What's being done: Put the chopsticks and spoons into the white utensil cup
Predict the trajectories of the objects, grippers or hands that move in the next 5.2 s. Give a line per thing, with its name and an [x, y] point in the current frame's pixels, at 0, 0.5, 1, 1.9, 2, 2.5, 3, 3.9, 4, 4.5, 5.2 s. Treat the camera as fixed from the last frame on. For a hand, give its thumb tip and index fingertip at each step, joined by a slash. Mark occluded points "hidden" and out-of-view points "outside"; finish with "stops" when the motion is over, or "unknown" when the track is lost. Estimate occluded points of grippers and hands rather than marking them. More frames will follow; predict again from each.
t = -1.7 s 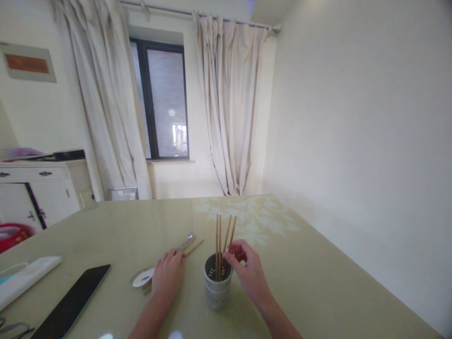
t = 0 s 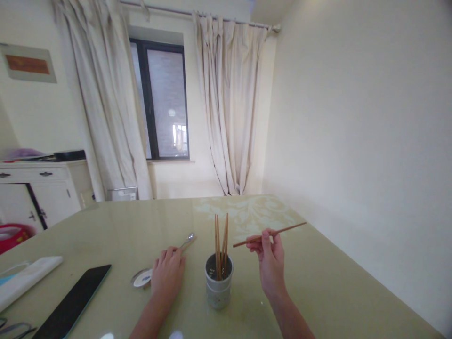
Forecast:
dark wooden chopstick: [270, 234] [238, 243] [235, 239] hidden hidden hidden hidden hidden hidden hidden hidden
light wooden chopstick: [179, 260] [179, 260] [184, 257] [201, 257] [203, 259] [218, 257] [234, 251] [271, 235] [273, 236] [259, 237] [229, 248]
left hand: [179, 257]/[182, 253] [179, 257]/[180, 259] [182, 257]/[183, 259] [203, 256]/[206, 257] [206, 258]/[211, 257] [211, 266]/[215, 266] [199, 247]/[213, 254] [208, 256]/[213, 253] [208, 256]/[212, 253] [209, 256]/[215, 252] [187, 250]/[188, 251]
right hand: [263, 231]/[262, 234] [225, 256]/[226, 257] [228, 252]/[229, 263] [230, 245]/[226, 253] [226, 247]/[225, 255] [225, 247]/[222, 256] [232, 247]/[239, 254] [259, 233]/[253, 238] [264, 234]/[257, 240] [252, 237]/[247, 247] [231, 246]/[235, 262]

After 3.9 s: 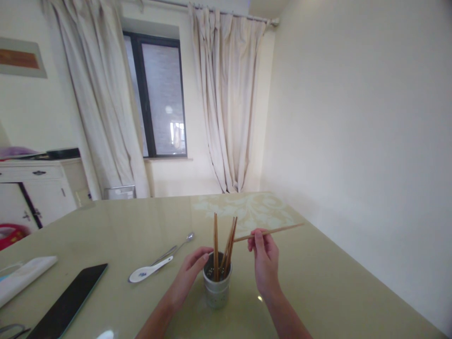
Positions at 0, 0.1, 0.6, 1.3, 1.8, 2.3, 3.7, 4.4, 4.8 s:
white utensil cup: [217, 283] [217, 283] [218, 284] [223, 290] stops
light wooden chopstick: [268, 232] [271, 233] [256, 234] [227, 245] [227, 243] [227, 243] hidden hidden hidden
small long-handled metal spoon: [178, 248] [178, 248] [178, 248] [182, 245] [191, 251] [213, 246] [216, 260] [218, 252] [218, 252]
large metal spoon: [161, 257] [161, 257] [161, 257] [161, 257] [161, 257] [161, 257] [161, 257] [161, 257] [173, 253]
left hand: [206, 254]/[211, 250] [206, 254]/[211, 250] [207, 254]/[213, 249] [185, 247]/[186, 249] [182, 254]/[185, 256] [206, 257]/[210, 254] [215, 260]/[216, 269] [169, 255]/[169, 252] [166, 261]/[174, 257]
right hand: [257, 230]/[251, 235] [262, 231]/[255, 237] [250, 234]/[245, 244] [229, 244]/[233, 259] [238, 239]/[239, 255] [234, 254]/[228, 245] [219, 257]/[218, 257] [236, 248]/[228, 253] [235, 248]/[227, 254]

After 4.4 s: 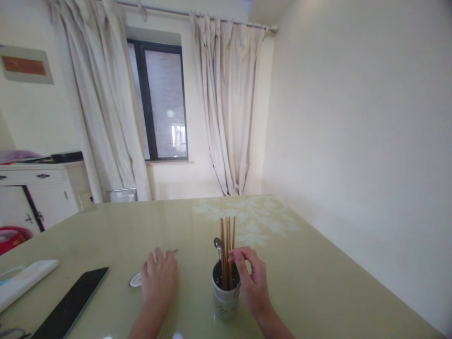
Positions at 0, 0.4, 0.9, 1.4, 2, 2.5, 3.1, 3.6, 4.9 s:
large metal spoon: [173, 252] [175, 257] [183, 258] [179, 263] [179, 262] [179, 262] [181, 263] [182, 262] [220, 255]
white ceramic spoon: [138, 280] [146, 275] [171, 267] [190, 258] [194, 259] stops
left hand: [170, 259]/[170, 256] [167, 265]/[174, 261] [176, 264]/[183, 259] [189, 260]/[192, 257] [191, 256]/[192, 260] [191, 256]/[193, 261] [192, 257]/[193, 263] [193, 256]/[192, 262] [214, 288]/[226, 276]
right hand: [237, 252]/[229, 256] [236, 252]/[228, 258] [231, 253]/[225, 263] [235, 252]/[228, 259] [235, 253]/[228, 258] [234, 254]/[227, 260] [234, 254]/[227, 261] [234, 254]/[227, 262] [237, 256]/[231, 244]

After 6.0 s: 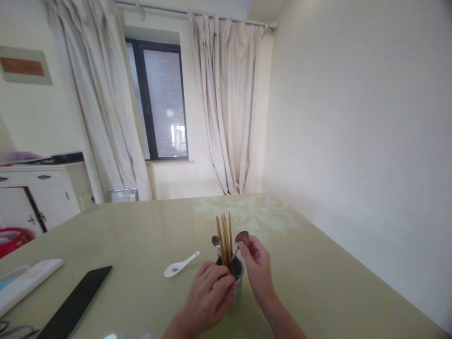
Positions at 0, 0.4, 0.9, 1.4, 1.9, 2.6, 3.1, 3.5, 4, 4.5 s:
large metal spoon: [237, 248] [230, 257] stops
white ceramic spoon: [181, 266] [181, 266] [188, 257] [203, 260] [219, 252] [245, 241] [233, 261] [232, 268] [226, 267] [226, 267]
left hand: [228, 282]/[235, 280] [207, 267]/[214, 259] [178, 268]/[184, 264] [197, 256]/[205, 247] [204, 262]/[211, 256] [222, 279]/[227, 279] [222, 279]/[227, 280] [222, 277]/[227, 277] [215, 271]/[211, 264] [198, 253]/[199, 270]
right hand: [240, 241]/[238, 243] [231, 247]/[229, 255] [237, 244]/[230, 245] [250, 265]/[243, 244] [230, 255]/[228, 254] [243, 237]/[238, 240] [232, 244]/[229, 244] [233, 245]/[226, 244] [242, 244]/[229, 250] [247, 245]/[237, 254]

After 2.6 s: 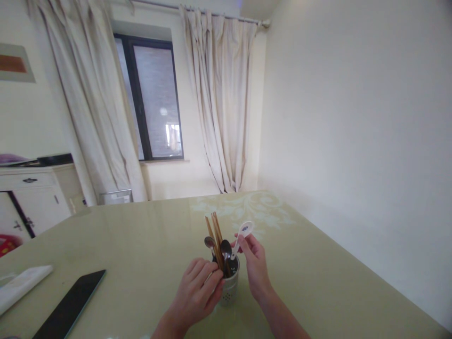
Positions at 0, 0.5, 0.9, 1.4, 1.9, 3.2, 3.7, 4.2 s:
white ceramic spoon: [241, 238] [229, 258] [228, 266] [223, 265] stops
left hand: [219, 277]/[224, 276] [219, 277]/[224, 278] [218, 276]/[224, 275] [212, 270]/[207, 263] [194, 252]/[196, 270] unknown
right hand: [239, 235]/[234, 237] [228, 242]/[225, 242] [229, 243]/[222, 243] [238, 242]/[226, 248] [244, 243]/[234, 251] [241, 241]/[235, 257] stops

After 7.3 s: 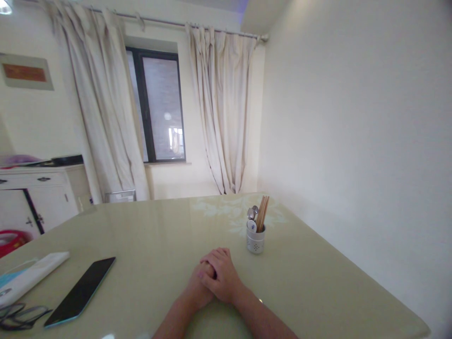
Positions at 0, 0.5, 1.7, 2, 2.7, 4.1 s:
white utensil cup: [256, 239] [256, 239] [229, 262] [229, 262] [221, 275] [223, 275]
bunch of wooden chopsticks: [262, 215] [262, 215] [262, 215] [262, 215] [219, 242] [167, 250]
left hand: [221, 276]/[228, 265] [221, 268]/[220, 276] [220, 266]/[217, 252] [222, 266]/[223, 258] [220, 217]/[225, 225] [172, 234]/[172, 250]
right hand: [198, 275]/[199, 268] [240, 235]/[251, 224] [221, 272]/[226, 247] [219, 274]/[224, 249] [213, 298]/[214, 260] [217, 299]/[217, 259]

